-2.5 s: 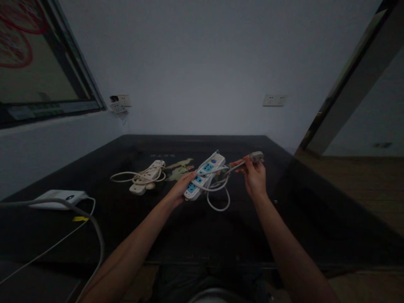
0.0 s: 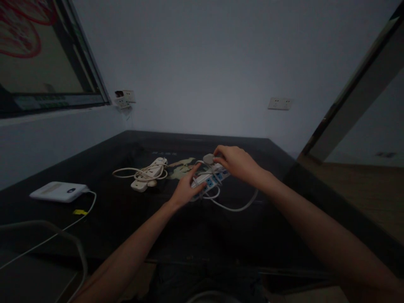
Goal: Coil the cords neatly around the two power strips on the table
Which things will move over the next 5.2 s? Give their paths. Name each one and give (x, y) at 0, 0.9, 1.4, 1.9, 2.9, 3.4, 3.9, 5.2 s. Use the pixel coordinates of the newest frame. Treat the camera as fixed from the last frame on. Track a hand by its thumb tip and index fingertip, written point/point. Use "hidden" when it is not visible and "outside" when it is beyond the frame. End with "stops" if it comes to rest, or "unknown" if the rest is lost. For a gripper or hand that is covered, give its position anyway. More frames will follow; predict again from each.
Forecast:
white power strip with blue sockets and cord: (210, 178) (207, 183) (198, 171) (200, 175) (205, 173) (206, 180) stops
left hand: (206, 184)/(201, 164) (203, 183)/(201, 172) (193, 171)/(191, 169) (196, 174)/(195, 172) (199, 174)/(196, 169) (202, 178)/(199, 171) (202, 179)/(199, 172) (203, 182)/(200, 172)
right hand: (215, 159)/(214, 157) (204, 173)/(191, 171) (195, 214)/(182, 221) (367, 142)/(356, 143) (238, 180)/(236, 180) (218, 157)/(216, 155) (208, 178)/(205, 167) (212, 164)/(212, 165)

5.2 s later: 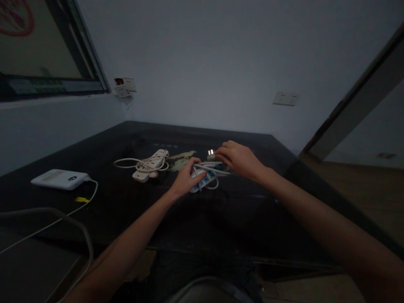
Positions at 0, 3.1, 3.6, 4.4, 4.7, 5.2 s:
white power strip with blue sockets and cord: (208, 174) (208, 160) (213, 160) (217, 179) stops
left hand: (206, 174)/(202, 165) (199, 163)/(196, 157) (207, 168)/(205, 159) (214, 185)/(211, 174) (209, 184)/(211, 174) (213, 187)/(212, 178)
right hand: (216, 156)/(216, 158) (227, 188)/(224, 186) (253, 166)/(245, 158) (241, 167)/(237, 160) (236, 171)/(235, 162) (231, 167)/(228, 160)

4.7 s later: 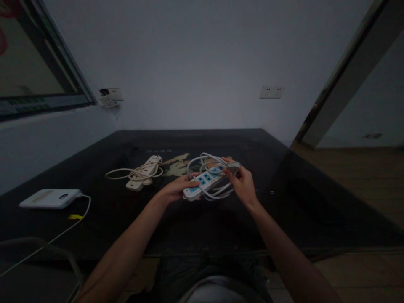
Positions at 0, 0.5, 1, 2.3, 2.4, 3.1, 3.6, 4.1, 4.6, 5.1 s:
white power strip with blue sockets and cord: (206, 180) (209, 180) (208, 185) (209, 182) (211, 183) (205, 170) (198, 168) (198, 165) (199, 174) (197, 170)
left hand: (201, 184)/(203, 175) (206, 187)/(205, 178) (206, 192)/(208, 174) (211, 187)/(207, 174) (211, 187)/(207, 174) (206, 179)/(198, 163) (201, 173)/(194, 164) (199, 172)/(194, 165) (199, 174)/(197, 173) (195, 172)/(194, 168)
right hand: (225, 169)/(223, 161) (219, 166)/(216, 159) (224, 154)/(219, 153) (205, 135)/(207, 141) (206, 138)/(208, 143) (240, 144)/(228, 149) (220, 160)/(220, 161) (225, 155)/(223, 166) (227, 159)/(227, 166) (226, 159)/(225, 167)

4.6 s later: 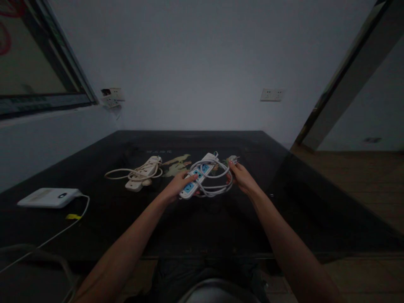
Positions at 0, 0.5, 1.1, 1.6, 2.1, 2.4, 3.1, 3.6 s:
white power strip with blue sockets and cord: (199, 175) (197, 171) (198, 177) (196, 178) (190, 180) (188, 179) (172, 172) (170, 175)
left hand: (199, 175)/(196, 175) (195, 173)/(193, 169) (199, 178)/(197, 176) (197, 176)/(196, 178) (187, 171)/(185, 177) (185, 169)/(183, 176) (167, 165)/(161, 160) (168, 172)/(165, 164)
right hand: (227, 161)/(227, 168) (226, 161)/(225, 168) (232, 153)/(231, 153) (207, 154)/(210, 154) (207, 164)/(205, 164) (201, 165)/(201, 165) (178, 165)/(175, 163) (182, 169)/(171, 169)

